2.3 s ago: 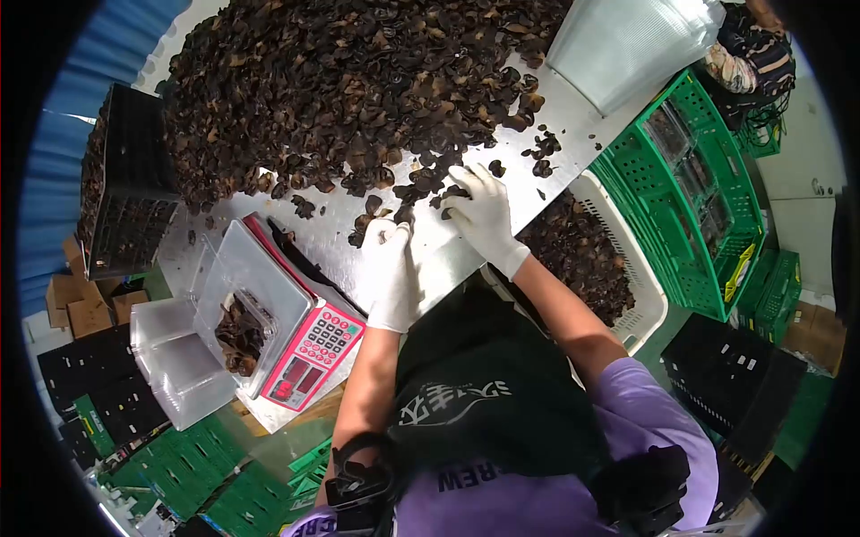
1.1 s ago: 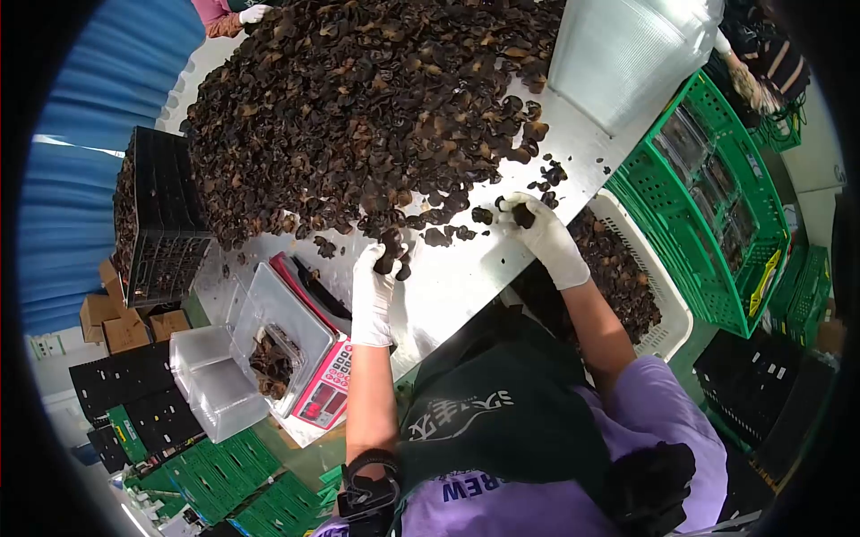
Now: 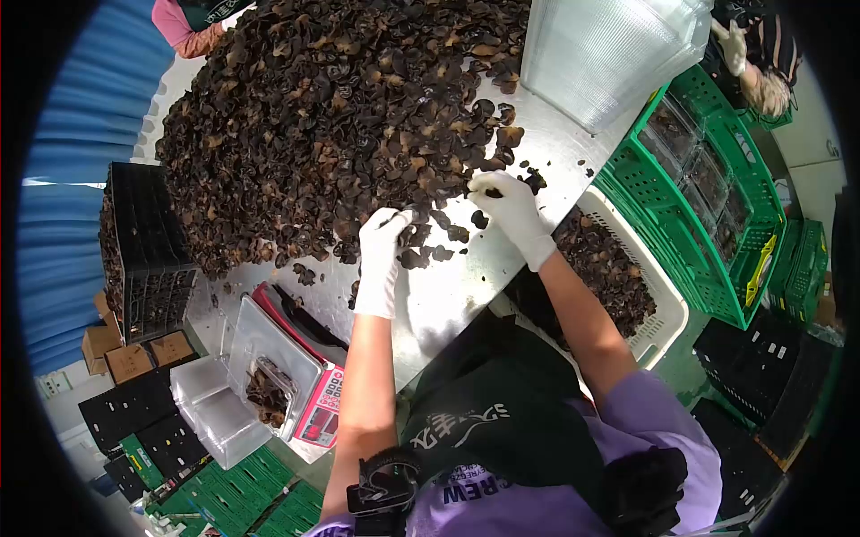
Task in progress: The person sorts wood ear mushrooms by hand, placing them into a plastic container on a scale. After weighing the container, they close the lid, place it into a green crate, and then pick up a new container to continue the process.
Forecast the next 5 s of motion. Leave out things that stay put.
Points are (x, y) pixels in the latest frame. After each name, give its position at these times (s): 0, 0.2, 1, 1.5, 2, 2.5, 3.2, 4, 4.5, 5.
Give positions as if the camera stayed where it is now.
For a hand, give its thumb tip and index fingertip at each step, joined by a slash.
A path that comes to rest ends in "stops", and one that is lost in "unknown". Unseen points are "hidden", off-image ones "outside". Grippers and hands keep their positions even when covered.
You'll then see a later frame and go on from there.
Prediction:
handful of wood ear mushrooms: (404, 234) (396, 238) (383, 244) (273, 374) (251, 403) (258, 409) stops
handful of wood ear mushrooms: (492, 193) (461, 182) (448, 184) (399, 237) (255, 371) (267, 376) stops
dark wood ear mushroom piece: hidden hidden hidden hidden hidden hidden (246, 416) (243, 403) (210, 448) hidden
left hand: (407, 216)/(407, 220) (385, 227)/(388, 216) (382, 224)/(388, 221) (269, 376)/(270, 374) (255, 400)/(243, 398) (237, 424)/(231, 408) (246, 432)/(236, 420) (249, 407)/(244, 408) (207, 456)/(204, 447) (320, 436)/(301, 429)
right hand: (471, 201)/(471, 185) (450, 187)/(450, 174) (447, 191)/(431, 180) (374, 255)/(372, 251) (244, 391)/(237, 386) (242, 380)/(230, 362) (263, 378)/(249, 358) (276, 396)/(247, 379) (281, 388)/(264, 372) (422, 386)/(442, 387)

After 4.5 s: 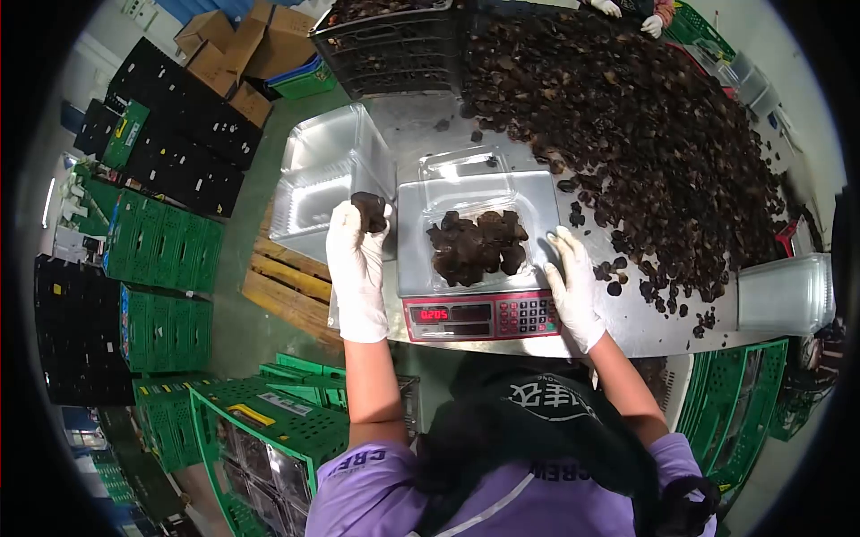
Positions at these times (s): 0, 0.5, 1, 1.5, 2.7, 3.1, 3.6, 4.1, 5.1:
clear plastic clamshell container: (476, 244) (476, 244) (476, 244) (476, 244) (476, 246) (472, 256) (278, 448) (262, 520) hidden
left hand: (351, 213)/(357, 200) (592, 339)/(605, 320) (434, 250)/(439, 237) (401, 288)/(405, 276) (426, 271)/(410, 248) (435, 302)/(433, 280) (281, 507)/(271, 492) outside (292, 213)/(285, 203)
right hand: (547, 266)/(552, 239) (632, 367)/(625, 380) (631, 304)/(630, 300) (630, 265)/(629, 260) (537, 259)/(525, 261) (528, 282)/(524, 267) (376, 443)/(347, 403) (405, 383)/(398, 381) (582, 348)/(577, 340)

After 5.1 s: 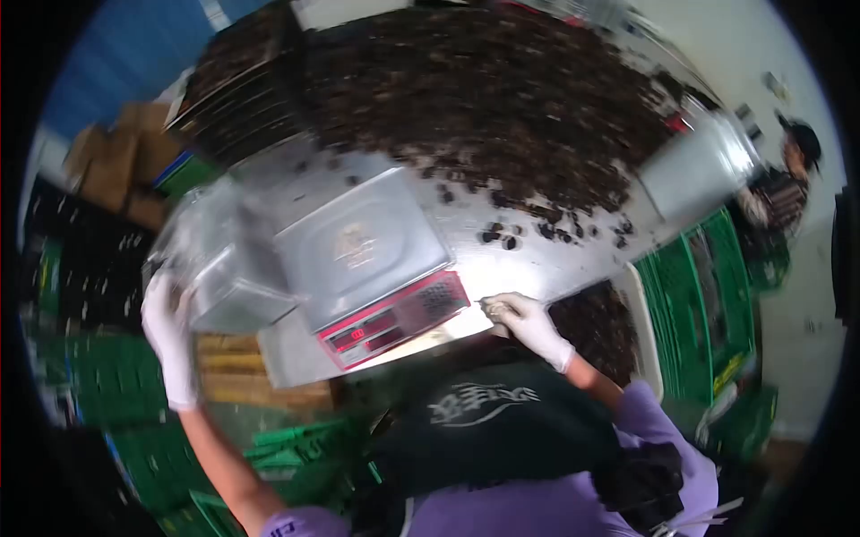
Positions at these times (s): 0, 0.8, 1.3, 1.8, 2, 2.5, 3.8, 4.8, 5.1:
clear plastic clamshell container: (202, 242) (371, 255) stops
handful of wood ear mushrooms: hidden hidden hidden (552, 213) (551, 196) (551, 148) (555, 151) (540, 115) (523, 128)
handful of wood ear mushrooms: hidden hidden hidden (608, 236) (594, 199) (592, 208) (618, 151) (592, 118) (603, 143)
left hand: (187, 292)/(179, 286) (515, 271)/(520, 249) (535, 223)/(535, 210) (548, 209)/(552, 205) (548, 186)/(556, 186) (557, 151)/(550, 140) (564, 159)/(559, 155) (547, 109)/(545, 110) (515, 115)/(520, 117)
right hand: (496, 309)/(488, 304) (573, 275)/(568, 267) (553, 221)/(558, 210) (610, 239)/(605, 224) (589, 196)/(588, 192) (593, 207)/(588, 198) (613, 152)/(616, 150) (582, 115)/(590, 116) (606, 126)/(601, 123)

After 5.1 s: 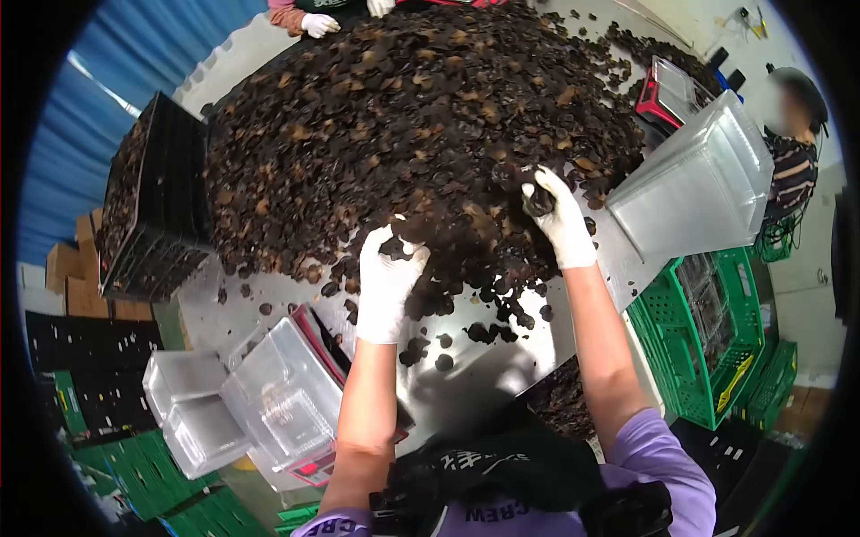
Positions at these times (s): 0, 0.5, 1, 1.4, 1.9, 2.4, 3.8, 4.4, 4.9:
handful of wood ear mushrooms: (402, 242) (291, 410) (273, 432) (282, 418) (282, 418) (282, 418) (282, 418) (282, 418) hidden
handful of wood ear mushrooms: (539, 200) (447, 320) (272, 427) (298, 427) (298, 427) (298, 427) (298, 427) (298, 427) hidden
handful of wood ear mushrooms: hidden hidden hidden (406, 383) (445, 355) (422, 214) (411, 262) (348, 353) hidden
handful of wood ear mushrooms: hidden hidden hidden hidden (502, 275) (531, 255) (476, 219) (432, 308) hidden
left hand: (385, 228)/(393, 226) (273, 411)/(278, 391) (286, 433)/(262, 420) (336, 436)/(321, 417) (444, 353)/(443, 340) (432, 223)/(426, 207) (418, 257)/(416, 255) (344, 356)/(348, 338) (285, 433)/(268, 418)
right hand: (541, 175)/(533, 169) (440, 314)/(425, 306) (284, 439)/(263, 408) (476, 274)/(491, 234) (502, 278)/(500, 264) (526, 254)/(522, 244) (476, 220)/(474, 215) (418, 300)/(411, 301) (291, 450)/(273, 427)

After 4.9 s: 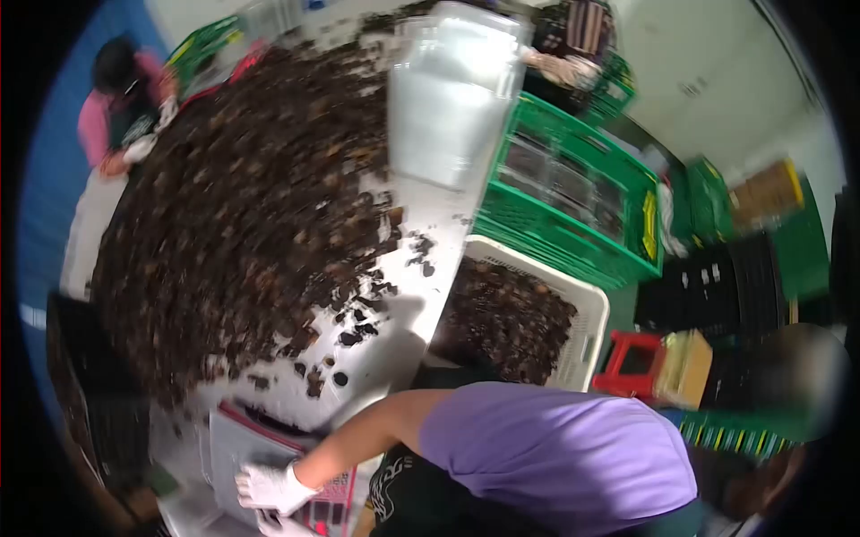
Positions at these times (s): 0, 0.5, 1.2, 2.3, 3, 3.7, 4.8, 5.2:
left hand: (269, 505)/(250, 499) (285, 387)/(271, 363) (384, 402)/(366, 373) (393, 411)/(363, 375) (391, 398)/(365, 366) (384, 374)/(364, 374) (384, 396)/(365, 361) (379, 400)/(365, 360)
right hand: (280, 515)/(254, 502) (306, 382)/(306, 366) (362, 376)/(353, 364) (451, 410)/(454, 409) (440, 409)/(441, 409) (422, 413)/(422, 411) (427, 415)/(427, 414) (436, 422)/(436, 423)

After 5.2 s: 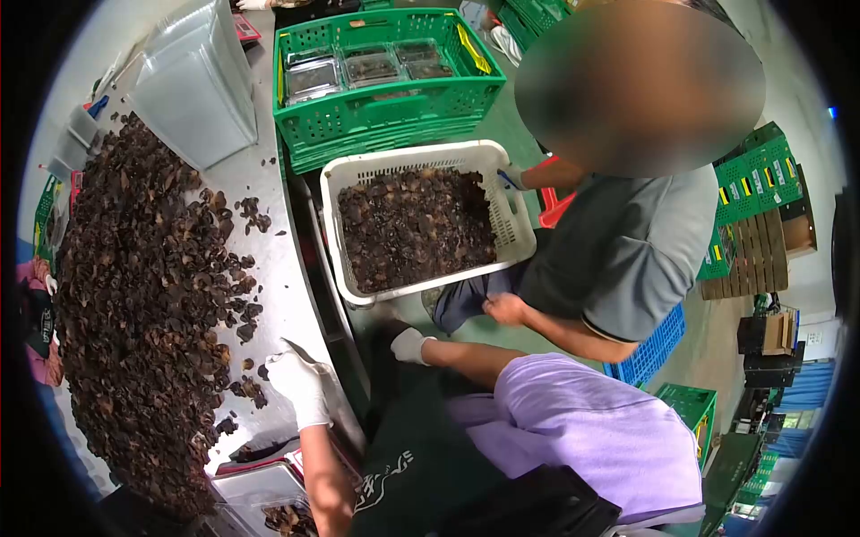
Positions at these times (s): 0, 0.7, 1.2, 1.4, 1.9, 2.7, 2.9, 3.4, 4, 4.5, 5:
left hand: (315, 369)/(272, 342) (310, 378)/(273, 343) (318, 381)/(274, 348) (314, 381)/(274, 345) (305, 381)/(271, 345) (310, 379)/(272, 346) (311, 377)/(272, 344) (310, 373)/(272, 345) (296, 358)/(272, 347) (292, 355)/(273, 348) (296, 360)/(283, 358)
right hand: (398, 353)/(401, 354) (522, 337)/(514, 335) (540, 296)/(538, 295) (562, 298)/(560, 296) (559, 265)/(553, 265) (478, 296)/(479, 303) (456, 308)/(441, 317) (463, 306)/(452, 319) (416, 331)/(422, 335) (428, 324)/(430, 325) (420, 328)/(422, 334)

